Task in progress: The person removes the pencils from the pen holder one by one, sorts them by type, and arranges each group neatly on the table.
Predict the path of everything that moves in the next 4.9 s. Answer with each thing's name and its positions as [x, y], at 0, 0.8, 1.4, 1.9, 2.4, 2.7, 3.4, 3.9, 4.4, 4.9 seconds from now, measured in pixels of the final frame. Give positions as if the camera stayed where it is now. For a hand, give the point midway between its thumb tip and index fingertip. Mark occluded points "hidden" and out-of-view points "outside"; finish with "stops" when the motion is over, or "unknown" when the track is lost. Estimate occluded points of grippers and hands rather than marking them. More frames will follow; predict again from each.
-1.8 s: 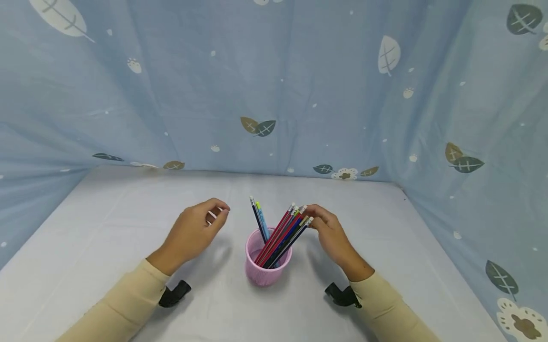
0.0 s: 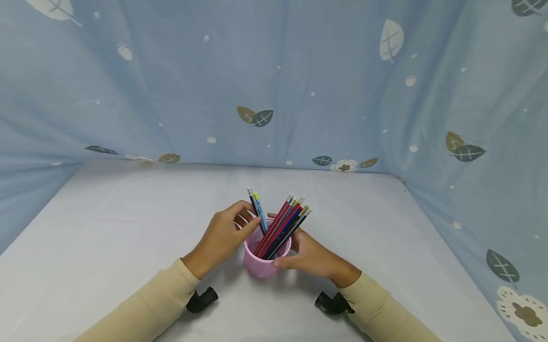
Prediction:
dark blue pencil: [257, 214] [257, 214] [256, 214] [257, 214] [256, 212] [251, 207] [242, 199] [234, 193] [222, 189] [227, 208]
left hand: [257, 220] [256, 220] [255, 220] [254, 221] [252, 213] [248, 206] [238, 193] [228, 183] [216, 172] [225, 187]

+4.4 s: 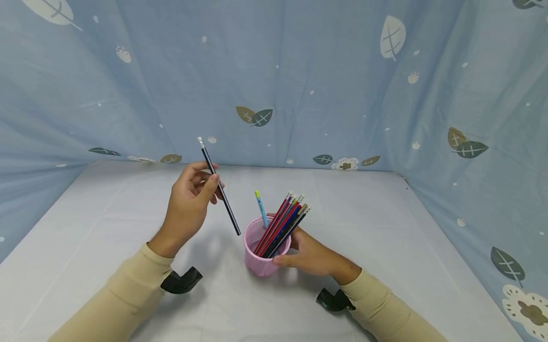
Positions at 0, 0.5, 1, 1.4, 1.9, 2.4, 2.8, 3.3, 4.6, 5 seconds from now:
dark blue pencil: [220, 188] [226, 207] [228, 224] [226, 232] [224, 235] [221, 238] [226, 209] stops
left hand: [215, 172] [225, 186] [228, 203] [227, 210] [225, 214] [224, 218] [226, 213] [237, 204] [276, 227] [276, 228]

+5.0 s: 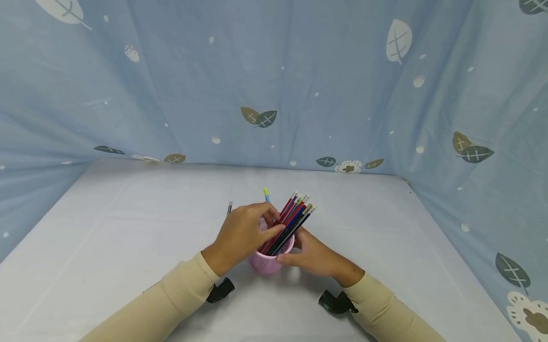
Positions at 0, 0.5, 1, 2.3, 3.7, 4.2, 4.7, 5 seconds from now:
red striped pencil: [281, 216] [283, 217] [283, 217] [245, 190] [221, 218] [220, 226] [219, 233] [221, 233]
left hand: [278, 228] [280, 227] [280, 227] [240, 176] [222, 202] [220, 210] [220, 215] [220, 217]

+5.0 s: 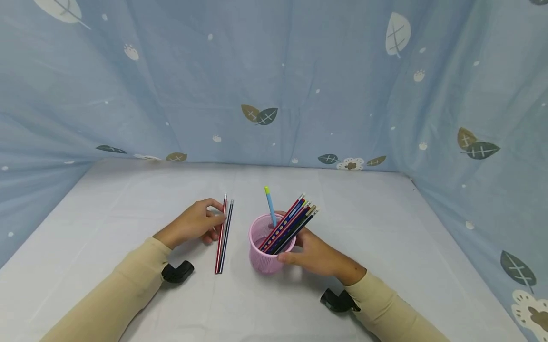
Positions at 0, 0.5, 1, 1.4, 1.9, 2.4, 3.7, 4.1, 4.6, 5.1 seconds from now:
red striped pencil: [221, 234] [222, 234] [223, 237] [224, 217] stops
left hand: [222, 216] [222, 217] [223, 217] [224, 213] [248, 214] [276, 221] [286, 218] stops

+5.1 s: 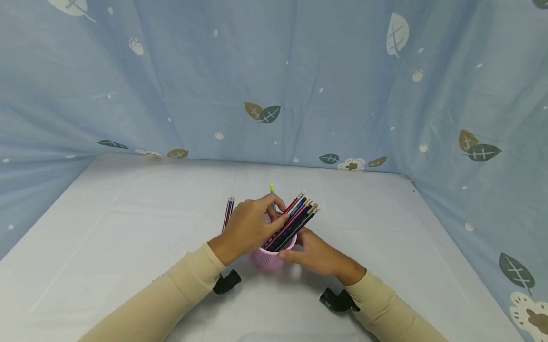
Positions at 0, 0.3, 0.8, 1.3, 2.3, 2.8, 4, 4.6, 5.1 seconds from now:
red pencil: [286, 211] [285, 211] [278, 210] [277, 201] [248, 180] [239, 180] [228, 206] [222, 219] [220, 226]
left hand: [284, 216] [284, 216] [281, 207] [276, 196] [240, 155] [233, 153] [225, 177] [220, 191] [220, 198]

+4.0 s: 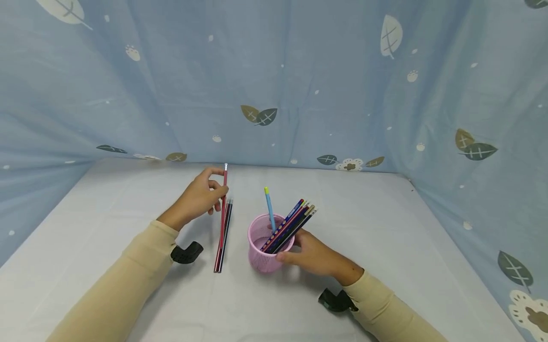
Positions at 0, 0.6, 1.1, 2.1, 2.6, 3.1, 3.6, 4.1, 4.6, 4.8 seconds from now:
red pencil: [223, 208] [216, 222] [215, 228] [215, 235] [216, 235] [214, 244] stops
left hand: [223, 180] [218, 194] [218, 200] [221, 208] [221, 208] [226, 200] [237, 196] [267, 204] [289, 219] [290, 221]

